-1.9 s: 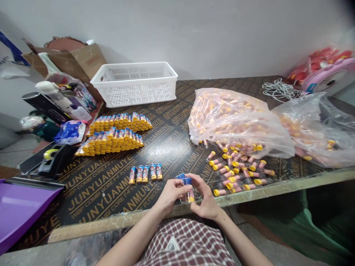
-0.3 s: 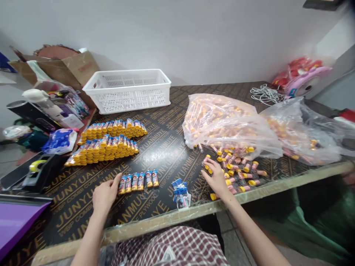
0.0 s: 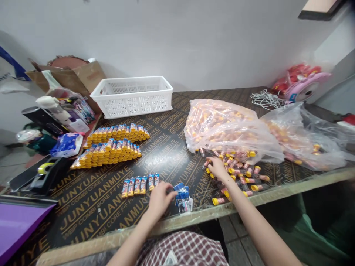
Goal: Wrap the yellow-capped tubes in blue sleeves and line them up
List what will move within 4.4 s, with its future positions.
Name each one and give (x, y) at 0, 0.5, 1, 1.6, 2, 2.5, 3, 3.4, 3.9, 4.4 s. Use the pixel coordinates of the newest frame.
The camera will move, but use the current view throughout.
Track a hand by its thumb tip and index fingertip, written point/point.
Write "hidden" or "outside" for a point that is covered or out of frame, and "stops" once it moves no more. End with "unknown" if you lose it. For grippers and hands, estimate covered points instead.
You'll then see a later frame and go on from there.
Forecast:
yellow-capped pink tube: hidden (202, 169) (202, 181) (192, 184) (182, 190) (186, 199) (187, 200) (186, 199) (132, 183) (124, 188)
blue printed sleeve: hidden (182, 189) (179, 182) (174, 178) (174, 181) (185, 194) (185, 194) (185, 194) (133, 179) (125, 186)
left hand: (173, 191)/(172, 191) (178, 194)/(181, 196) (180, 185)/(174, 182) (171, 175)/(171, 180) (176, 178)/(174, 178) (188, 193)/(189, 194) (189, 194)/(191, 195) (189, 194)/(190, 195) (139, 177)/(135, 180) (121, 178)/(121, 189)
right hand: (209, 164)/(205, 160) (201, 172)/(200, 169) (200, 184)/(199, 179) (197, 193)/(194, 183) (191, 199)/(184, 191) (192, 210)/(187, 182) (192, 212)/(189, 183) (191, 212)/(189, 183) (194, 193)/(199, 171) (207, 176)/(207, 172)

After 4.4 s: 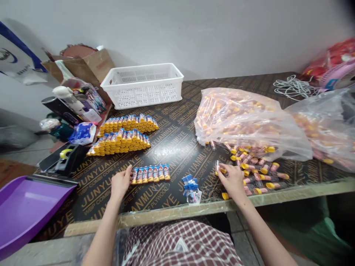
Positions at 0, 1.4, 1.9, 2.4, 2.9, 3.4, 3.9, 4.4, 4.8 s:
yellow-capped pink tube: (217, 168) (209, 175) (203, 177) (193, 181) (197, 192) (197, 192) (174, 179) (129, 178) (129, 178)
blue printed sleeve: hidden (190, 179) (186, 172) (186, 174) (196, 186) (195, 186) (174, 176) (129, 176) (129, 176)
left hand: (131, 167)/(132, 176) (188, 179)/(182, 176) (181, 168)/(180, 172) (187, 171)/(185, 171) (199, 186)/(200, 189) (198, 187)/(198, 190) (177, 175)/(174, 179) (129, 171)/(126, 180) (179, 180)/(176, 181)
right hand: (218, 169)/(218, 166) (214, 182)/(211, 175) (210, 188)/(207, 178) (203, 192)/(196, 182) (202, 202)/(197, 176) (201, 203)/(197, 177) (199, 197)/(206, 168) (224, 171)/(221, 163) (222, 167)/(221, 164)

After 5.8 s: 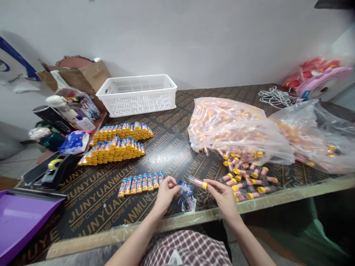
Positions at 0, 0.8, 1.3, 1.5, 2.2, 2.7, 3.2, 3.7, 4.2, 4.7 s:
yellow-capped pink tube: (199, 183) (191, 186) (187, 194) (190, 198) (190, 199) (177, 192) (117, 189) (126, 182) (121, 183) (121, 183)
yellow-capped pink tube: (206, 151) (206, 151) (206, 151) (206, 151) (206, 151) (206, 151) (206, 151) (206, 151) (204, 166) (201, 182)
blue printed sleeve: (184, 188) (176, 179) (183, 187) (188, 192) (188, 193) (176, 188) (117, 186) (127, 179) (122, 180) (122, 180)
left hand: (182, 187)/(177, 185) (173, 174)/(171, 179) (187, 188)/(185, 183) (191, 191)/(193, 194) (193, 194)/(194, 197) (178, 185)/(178, 190) (124, 184)/(117, 192) (126, 177)/(125, 184) (157, 183)/(157, 183) (182, 194)/(183, 197)
right hand: (207, 185)/(203, 181) (201, 191)/(196, 187) (195, 201)/(191, 183) (196, 206)/(192, 180) (196, 210)/(192, 182) (184, 206)/(186, 176) (166, 190)/(159, 180) (195, 162)/(193, 154) (198, 148)/(201, 146) (205, 184)/(202, 181)

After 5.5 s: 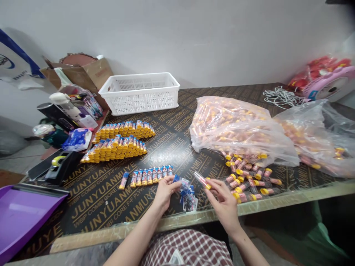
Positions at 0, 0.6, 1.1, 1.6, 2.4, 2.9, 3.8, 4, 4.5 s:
yellow-capped pink tube: (202, 180) (190, 189) (188, 194) (190, 200) (184, 197) (117, 181) (124, 181) stops
blue printed sleeve: (181, 182) (180, 180) (186, 188) (189, 194) (184, 191) (118, 178) hidden hidden hidden
left hand: (183, 182)/(178, 180) (175, 174)/(175, 179) (189, 189)/(190, 188) (193, 197)/(195, 198) (188, 192)/(189, 194) (122, 179)/(115, 180) (160, 179)/(158, 180) (187, 194)/(183, 193) (183, 193)/(183, 194)
right hand: (208, 190)/(205, 181) (199, 199)/(194, 188) (196, 202)/(193, 180) (196, 211)/(191, 183) (189, 207)/(189, 179) (177, 184)/(174, 171) (212, 182)/(204, 172) (215, 183)/(205, 175) (209, 185)/(205, 174)

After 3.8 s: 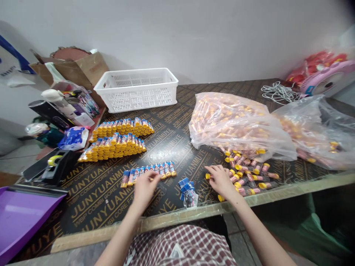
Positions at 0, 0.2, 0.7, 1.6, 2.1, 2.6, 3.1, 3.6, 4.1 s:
yellow-capped pink tube: (210, 176) (210, 175) (212, 177) (201, 180) (198, 183) (192, 185) (184, 186) (190, 197) (191, 197)
blue printed sleeve: hidden (186, 185) (187, 184) (182, 180) (178, 178) (176, 177) (179, 181) (189, 190) (189, 191)
left hand: (160, 177)/(158, 178) (188, 190)/(183, 190) (184, 190)/(184, 191) (179, 175)/(175, 171) (176, 172)/(175, 174) (170, 170)/(170, 176) (175, 173)/(175, 176) (192, 191)/(192, 190) (194, 193)/(194, 190)
right hand: (212, 178)/(204, 168) (215, 179)/(205, 171) (209, 181)/(205, 170) (207, 189)/(205, 181) (205, 191)/(202, 183) (201, 197)/(196, 187) (195, 200)/(187, 190) (195, 206)/(190, 180) (194, 206)/(193, 180)

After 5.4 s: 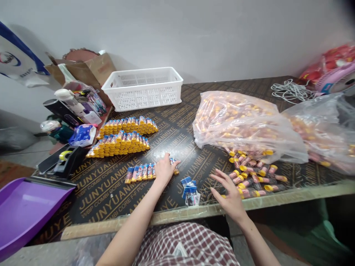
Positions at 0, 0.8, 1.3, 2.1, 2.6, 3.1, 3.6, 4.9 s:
yellow-capped pink tube: hidden (219, 189) (203, 178) (188, 185) (194, 197) (195, 197) (192, 194) (176, 166)
yellow-capped pink tube: hidden (233, 173) (233, 173) (233, 173) (233, 173) (233, 173) (233, 173) (222, 175)
blue printed sleeve: hidden (188, 184) (184, 177) (182, 179) (192, 190) (193, 190) (191, 189) (176, 164)
left hand: (177, 161)/(169, 156) (186, 188)/(189, 187) (186, 180)/(182, 175) (180, 172)/(181, 176) (194, 187)/(194, 191) (196, 190)/(194, 194) (191, 185)/(190, 189) (187, 188)/(186, 191)
right hand: (214, 187)/(211, 176) (223, 190)/(219, 190) (210, 187)/(207, 180) (199, 196)/(192, 187) (199, 205)/(194, 179) (199, 207)/(198, 179) (196, 205)/(199, 176) (221, 176)/(218, 174)

